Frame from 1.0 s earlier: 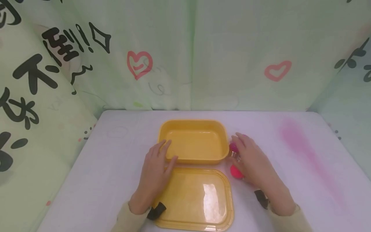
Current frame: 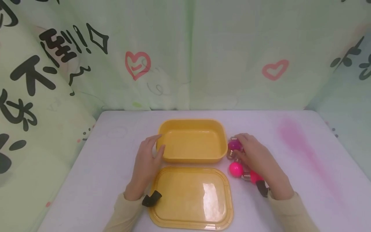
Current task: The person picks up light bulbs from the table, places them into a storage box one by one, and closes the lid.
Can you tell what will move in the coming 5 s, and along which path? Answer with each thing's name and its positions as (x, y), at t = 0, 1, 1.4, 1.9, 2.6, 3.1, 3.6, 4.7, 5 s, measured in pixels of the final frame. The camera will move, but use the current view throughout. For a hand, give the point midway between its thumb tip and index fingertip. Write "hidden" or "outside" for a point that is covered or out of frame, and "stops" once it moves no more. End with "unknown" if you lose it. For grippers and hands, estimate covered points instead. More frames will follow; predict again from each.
purple light bulb: (234, 147) (234, 147) (233, 147) (232, 147) (233, 146) (234, 142) (237, 139) (231, 136) (225, 136)
right hand: (237, 148) (234, 150) (233, 149) (232, 151) (232, 149) (235, 146) (237, 143) (231, 140) (226, 141)

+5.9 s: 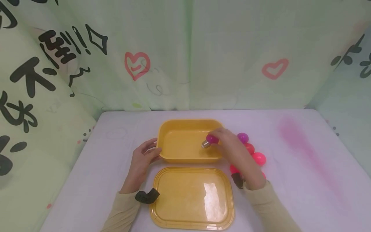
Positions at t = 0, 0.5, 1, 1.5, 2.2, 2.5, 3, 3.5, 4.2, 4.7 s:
purple light bulb: (211, 140) (208, 142) (206, 144) (206, 143) (211, 154) stops
right hand: (212, 145) (208, 147) (208, 145) (209, 144) (210, 142) (211, 142) (217, 143) (224, 147) (233, 156) (238, 160)

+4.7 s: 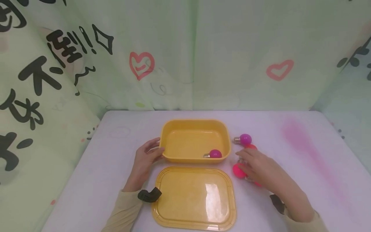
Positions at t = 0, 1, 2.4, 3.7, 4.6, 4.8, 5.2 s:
pink light bulb: (239, 171) (240, 170) (236, 157) (221, 145) (213, 144) (211, 144) (209, 145)
right hand: (241, 161) (241, 172) (237, 158) (223, 147) (214, 145) (213, 145) (210, 146)

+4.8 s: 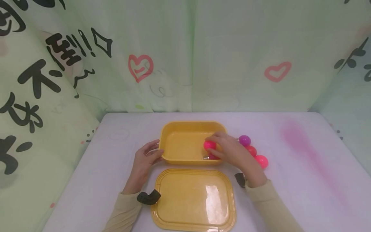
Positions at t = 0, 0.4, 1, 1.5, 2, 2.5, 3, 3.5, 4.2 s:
right hand: (212, 146) (209, 147) (208, 145) (209, 143) (216, 142) (224, 142) (232, 141) (237, 141) (241, 139)

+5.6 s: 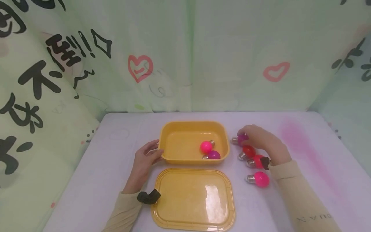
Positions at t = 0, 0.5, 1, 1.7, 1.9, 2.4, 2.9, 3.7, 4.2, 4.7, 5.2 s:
purple light bulb: (242, 139) (240, 133) (238, 130) (225, 133) (221, 135) (216, 140) (211, 144) stops
right hand: (242, 142) (240, 137) (239, 136) (225, 139) (223, 141) (218, 144) (214, 147) (211, 146) (210, 146) (211, 146) (212, 143)

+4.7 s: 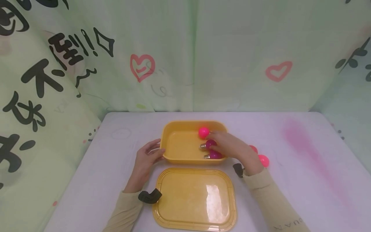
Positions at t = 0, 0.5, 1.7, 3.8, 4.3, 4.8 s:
red light bulb: (254, 149) hidden hidden (247, 144) (237, 138) (222, 137)
right hand: (213, 146) (214, 143) (236, 145) (247, 148) (237, 141) (223, 140)

